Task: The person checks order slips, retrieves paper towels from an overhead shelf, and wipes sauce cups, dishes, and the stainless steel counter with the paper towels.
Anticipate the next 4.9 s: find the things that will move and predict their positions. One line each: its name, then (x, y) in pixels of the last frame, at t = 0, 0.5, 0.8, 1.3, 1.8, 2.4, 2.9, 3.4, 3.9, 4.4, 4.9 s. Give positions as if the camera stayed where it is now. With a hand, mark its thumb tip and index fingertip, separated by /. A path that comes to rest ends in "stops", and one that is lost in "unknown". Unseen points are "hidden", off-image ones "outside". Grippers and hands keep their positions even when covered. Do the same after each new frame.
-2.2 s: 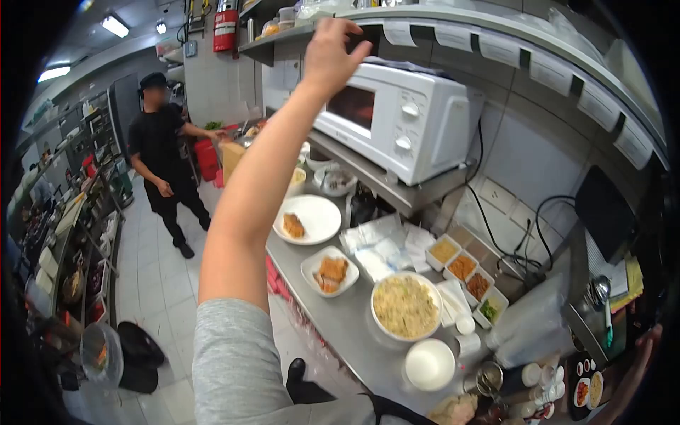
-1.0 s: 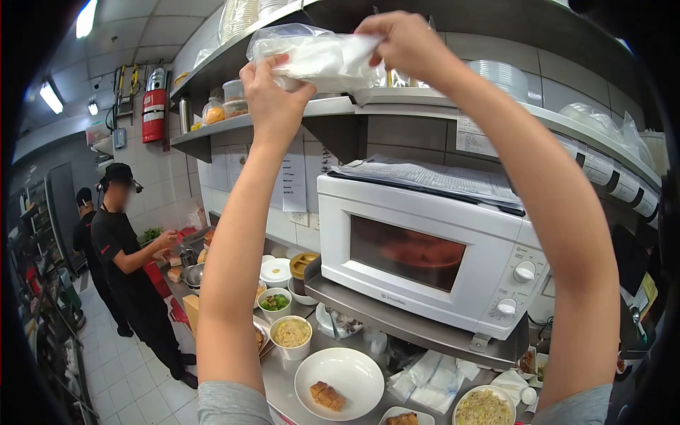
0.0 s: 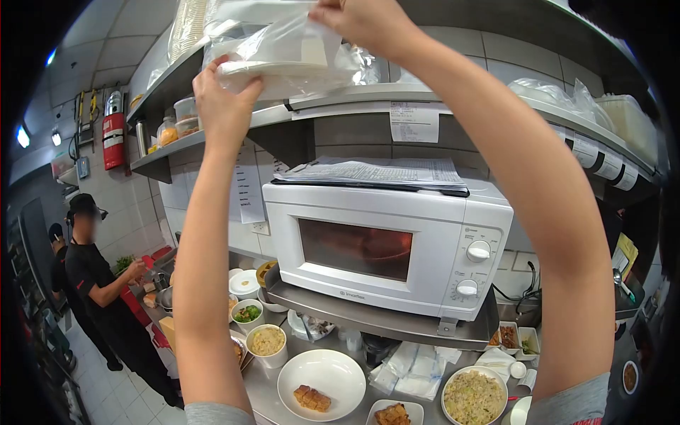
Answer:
plastic pack of paper towels: (282, 55) (284, 62) (249, 65) (274, 77) (255, 94) hidden hidden hidden hidden hidden hidden
white paper towel: hidden (353, 33) (508, 22) (562, 95) (617, 258) outside hidden hidden (621, 384) hidden hidden
white plate with brown omelette: hidden hidden hidden hidden hidden hidden hidden hidden hidden (637, 349) (640, 323)
left hand: (259, 78)/(227, 58) (250, 77)/(217, 63) (227, 87)/(196, 83) (270, 97)/(232, 96) (521, 322)/(526, 287) outside unknown
right hand: (314, 11)/(325, 9) outside outside (614, 70)/(608, 58) (632, 270)/(638, 259) unknown

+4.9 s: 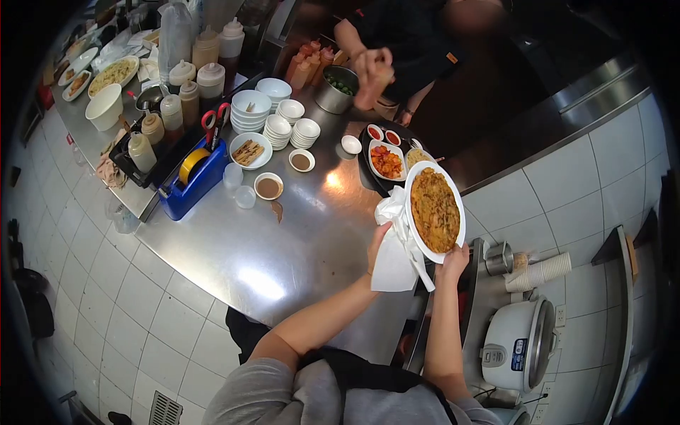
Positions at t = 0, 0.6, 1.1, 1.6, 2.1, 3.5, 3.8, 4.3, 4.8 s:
white paper towel: (397, 242) (319, 269) (367, 259) (432, 243) (423, 284) (361, 253) (357, 267) (345, 265) (305, 214)
white plate with brown omelette: (435, 210) (388, 251) (408, 248) (476, 198) (456, 207) (388, 253) stops
left hand: (386, 223)/(408, 218) (324, 252)/(334, 248) (376, 225)/(385, 216) (441, 222)/(445, 190) (439, 265)/(455, 249) (357, 217)/(370, 222) (362, 256)/(366, 242) (280, 229)/(307, 189) (256, 200)/(283, 174)
right hand: (454, 242)/(456, 234) (414, 274)/(418, 267) (432, 265)/(427, 256) (485, 227)/(478, 224) (469, 234)/(462, 229) (407, 276)/(413, 269) (397, 267)/(368, 251) (348, 276)/(352, 255) (297, 238)/(307, 216)

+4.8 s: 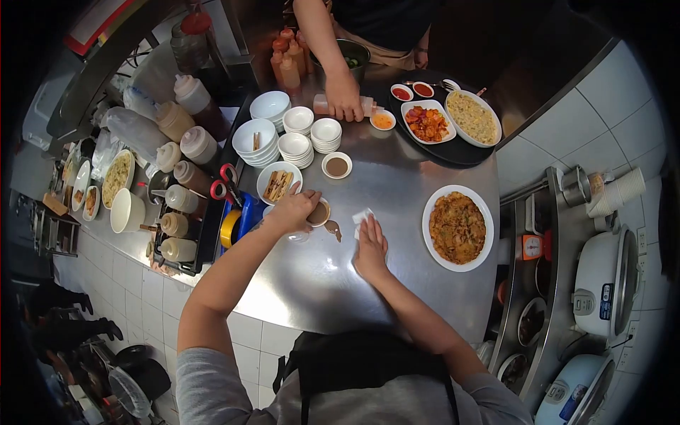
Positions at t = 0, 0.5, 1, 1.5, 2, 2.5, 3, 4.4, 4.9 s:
white paper towel: (362, 221) (346, 198) (354, 206) (355, 222) (375, 220) (334, 222) (333, 225) (358, 233) (337, 267)
small white cup of brown sauce: (317, 212) (327, 205) (326, 209) (325, 204) (311, 208) (305, 201) (318, 193) (380, 202) (375, 202)
left hand: (307, 231)/(321, 193) (319, 222)/(326, 189) (324, 228)/(319, 195) (322, 226)/(316, 193) (306, 228)/(310, 191) (299, 222)/(304, 184) (312, 214)/(315, 177) (373, 221)/(371, 190) (330, 268)/(311, 237)
right hand: (363, 248)/(365, 222) (343, 190)/(336, 181) (345, 196)/(335, 191) (344, 211)/(335, 207) (379, 217)/(374, 207) (328, 216)/(323, 211) (344, 230)/(319, 219) (420, 261)/(416, 239) (428, 292)/(421, 277)

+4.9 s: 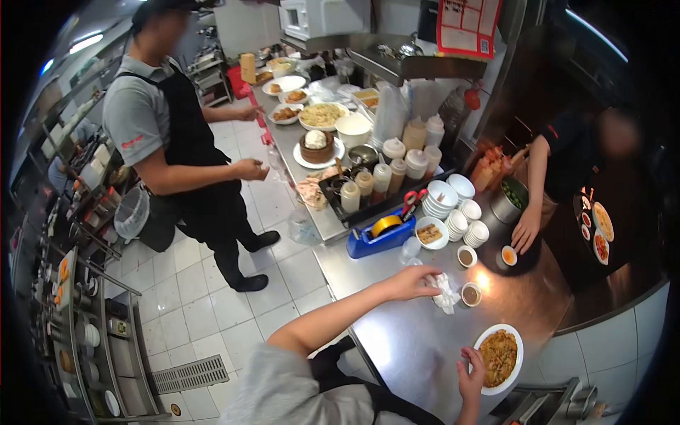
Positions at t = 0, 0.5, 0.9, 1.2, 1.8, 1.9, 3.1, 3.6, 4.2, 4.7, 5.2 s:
white paper towel: hidden hidden hidden hidden hidden hidden hidden hidden (213, 65) (239, 176) (379, 305)
left hand: (436, 294)/(439, 271) (248, 213)/(252, 201) (233, 135)/(237, 127) (218, 110)/(220, 102) (218, 43)/(218, 30) (230, 28)/(229, 16) unknown
right hand: (459, 364)/(465, 350) (356, 268)/(355, 257) (293, 111)/(288, 104) (272, 55)/(268, 52) (240, 44)/(242, 42) (249, 30)/(253, 27) unknown

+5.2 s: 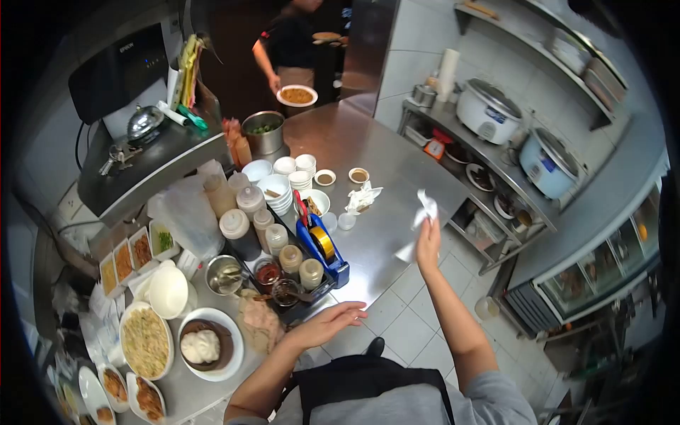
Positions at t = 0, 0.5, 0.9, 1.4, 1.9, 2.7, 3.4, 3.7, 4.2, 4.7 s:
white paper towel: (422, 218) (364, 193) (358, 207) (360, 209) (383, 187) (377, 206) (370, 211) (333, 199) (366, 212) (374, 206)
left hand: (354, 313)/(365, 307) (368, 283)/(367, 278) (364, 238)/(356, 226) (369, 245)/(361, 236) (396, 239)/(392, 232) (381, 210)/(375, 206) (365, 220)/(363, 210) (360, 226)/(354, 217) (366, 232)/(362, 218) (383, 242)/(383, 230)
right hand: (423, 222)/(429, 211) (355, 208)/(350, 192) (359, 215)/(344, 200) (360, 210)/(348, 204) (373, 177)/(368, 182) (387, 210)/(379, 198) (377, 208)/(368, 207) (338, 195)/(329, 196) (370, 208)/(365, 215) (379, 203)/(371, 203)

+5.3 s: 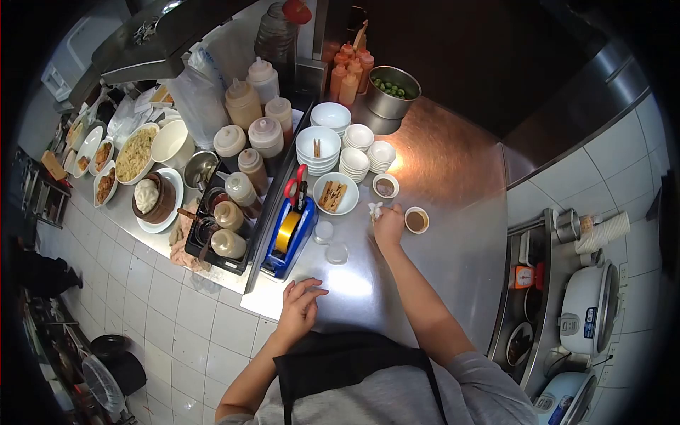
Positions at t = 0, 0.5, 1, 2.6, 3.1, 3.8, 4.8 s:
white paper towel: (376, 211) (359, 237) (392, 300) hidden hidden hidden hidden
left hand: (314, 301)/(325, 294) (302, 307)/(315, 299) (228, 331)/(228, 322) unknown
right hand: (379, 215)/(379, 212) (366, 238)/(363, 237) (390, 302)/(386, 291) unknown

